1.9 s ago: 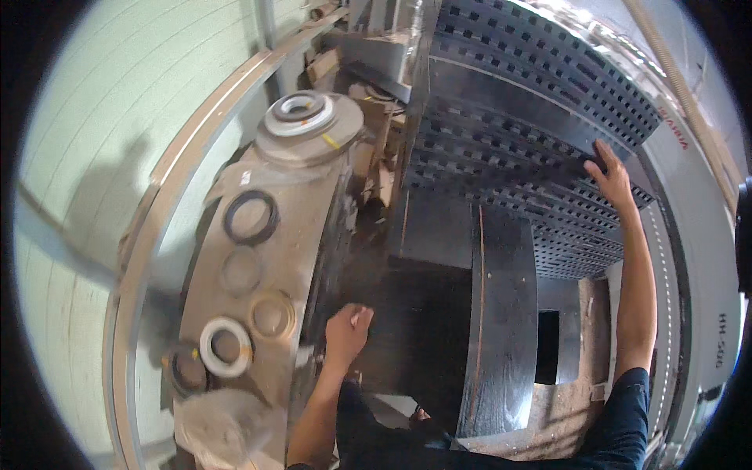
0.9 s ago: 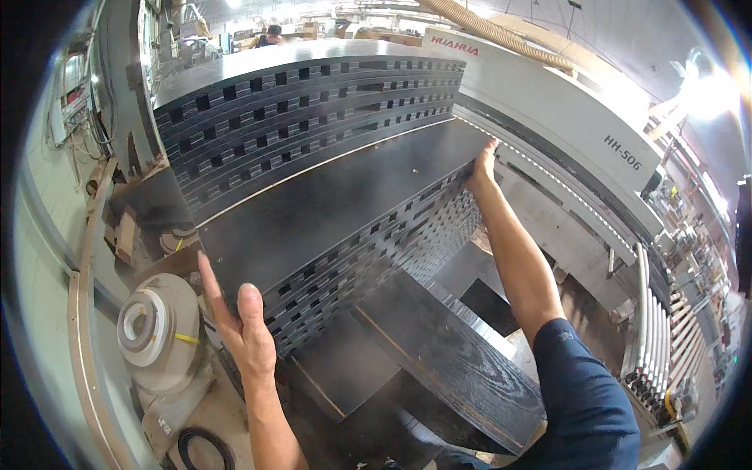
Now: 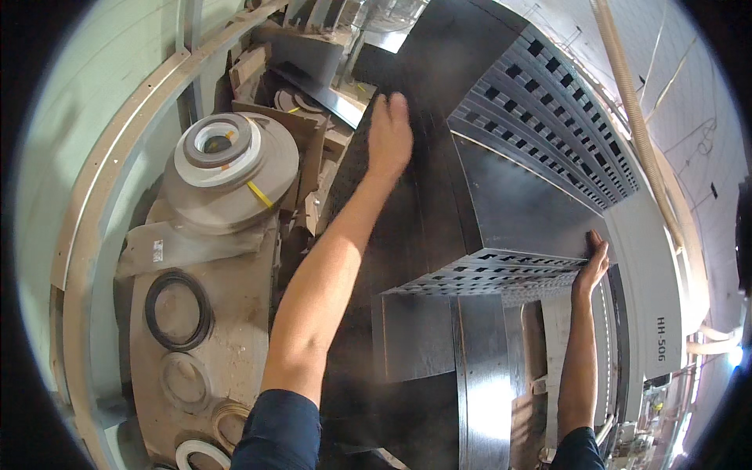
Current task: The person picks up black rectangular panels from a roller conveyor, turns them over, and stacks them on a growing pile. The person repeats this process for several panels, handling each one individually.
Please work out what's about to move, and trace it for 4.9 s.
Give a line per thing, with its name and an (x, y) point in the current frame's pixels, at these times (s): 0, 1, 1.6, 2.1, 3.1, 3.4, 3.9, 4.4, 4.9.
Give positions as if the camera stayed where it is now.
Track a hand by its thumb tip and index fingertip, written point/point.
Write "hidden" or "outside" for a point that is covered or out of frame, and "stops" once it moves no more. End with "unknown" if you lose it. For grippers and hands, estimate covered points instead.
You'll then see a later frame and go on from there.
left hand: (391, 96)/(382, 95) (355, 122)/(357, 126) (423, 128)/(399, 107) (503, 258)/(512, 228) (515, 340)/(544, 310) (607, 467)/(612, 453) outside (419, 328)/(396, 303) (337, 228)/(342, 206)
right hand: (605, 243)/(593, 233) (610, 245)/(597, 235) (604, 241)/(591, 231) (594, 240)/(588, 234) (559, 388)/(550, 374) (512, 458)/(506, 455) (511, 443)/(503, 442) (570, 305)/(567, 295) (577, 262)/(570, 257)

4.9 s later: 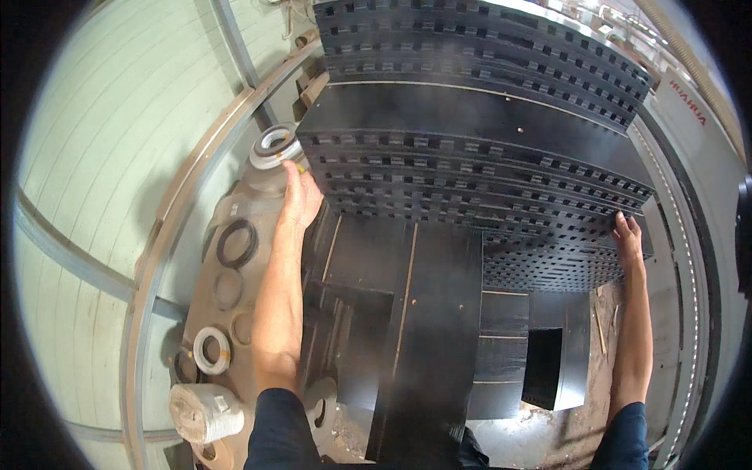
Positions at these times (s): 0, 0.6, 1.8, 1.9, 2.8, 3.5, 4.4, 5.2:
left hand: (300, 161)/(328, 157) (317, 138)/(335, 137) (308, 157)/(330, 155) (282, 177)/(310, 177) (620, 371)/(621, 359) (571, 425)/(567, 424) (621, 452)/(620, 451) outside
right hand: (622, 215)/(619, 213) (623, 218)/(618, 218) (614, 230)/(613, 228) (610, 243)/(610, 237) outside unknown

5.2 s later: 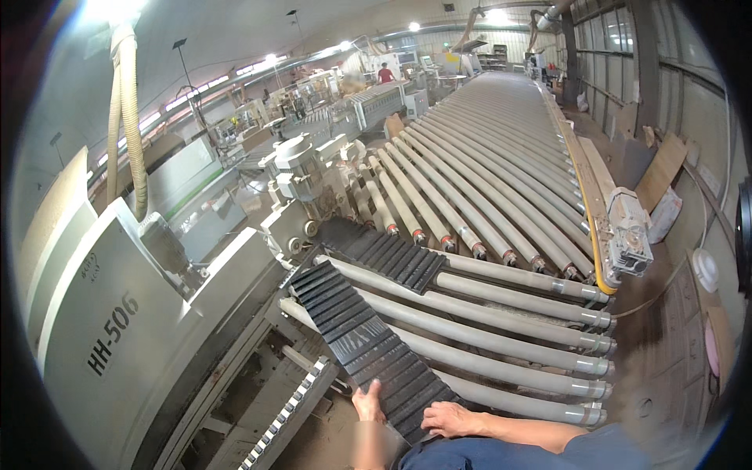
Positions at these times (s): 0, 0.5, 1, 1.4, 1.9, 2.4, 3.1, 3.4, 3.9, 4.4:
black grooved rectangular panel: (364, 347) (470, 293) (522, 315) (519, 326) (519, 326) (519, 326) (519, 326) (519, 326) (519, 326) hidden
black grooved rectangular panel: (385, 253) (385, 253) (385, 253) (385, 253) (381, 253) (389, 297) (398, 350) (428, 358) (499, 337) (519, 332)
left hand: (378, 382)/(373, 376) (453, 352)/(451, 346) (488, 353)/(479, 347) (429, 392)/(420, 389) (411, 449)/(406, 448) (416, 438)/(420, 433) (418, 447)/(404, 426) (446, 461)/(433, 428) (440, 420)/(436, 421) (463, 403)/(448, 398)
right hand: (431, 434)/(425, 427) (449, 429)/(447, 421) (476, 416)/(475, 409) (458, 314)/(456, 303) (443, 283)/(432, 273) (434, 370)/(437, 357) (413, 355)/(420, 343) (435, 345)/(431, 337) (515, 347)/(513, 335) (532, 341)/(535, 333)

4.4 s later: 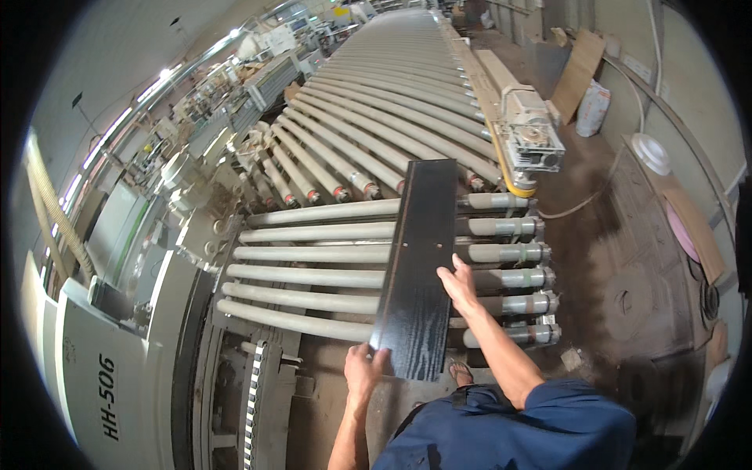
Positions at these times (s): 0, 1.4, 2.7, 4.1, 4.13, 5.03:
left hand: (386, 351)/(373, 349) (381, 371)/(366, 345) (391, 354)/(393, 355) (406, 363)/(405, 355) (407, 363)/(405, 356) (402, 369)/(405, 365)
right hand: (444, 269)/(446, 259) (436, 291)/(452, 270) (439, 291)/(453, 269) (440, 297)/(455, 274) stops

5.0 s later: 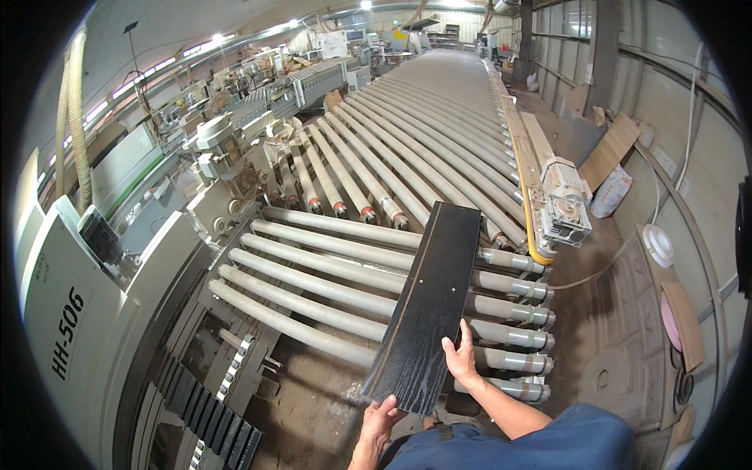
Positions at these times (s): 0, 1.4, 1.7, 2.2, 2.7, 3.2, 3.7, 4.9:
black grooved rectangular panel: (206, 414) (206, 414) (196, 369) (184, 329) (254, 316) (269, 330) (286, 341) (422, 301)
left hand: (392, 399)/(394, 395) outside outside outside (301, 411)/(308, 395) (314, 418)/(306, 402) (279, 424)/(272, 409) (388, 405)/(393, 410)
right hand: (445, 340)/(464, 321) (332, 305)/(320, 293) (334, 288)/(328, 277) (337, 297)/(331, 286) (335, 392)/(336, 380) (300, 318)/(312, 322) (279, 294)/(281, 275) (414, 299)/(417, 289)

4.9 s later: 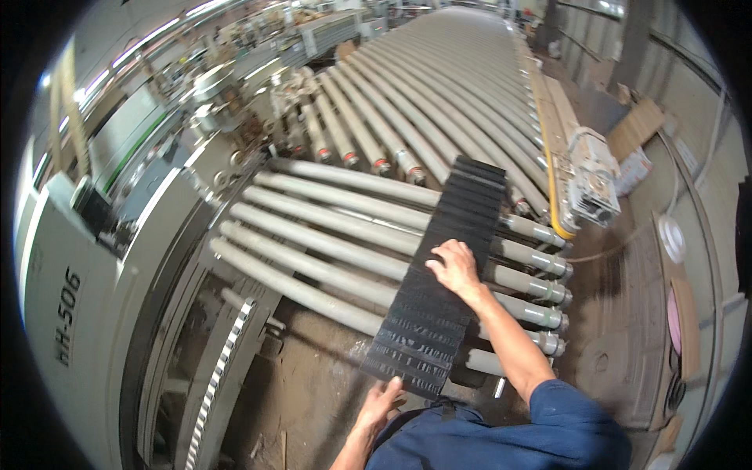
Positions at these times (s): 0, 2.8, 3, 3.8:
left hand: (395, 378)/(399, 382) (362, 431)/(370, 434) (364, 431)/(371, 434) (367, 449)/(376, 448)

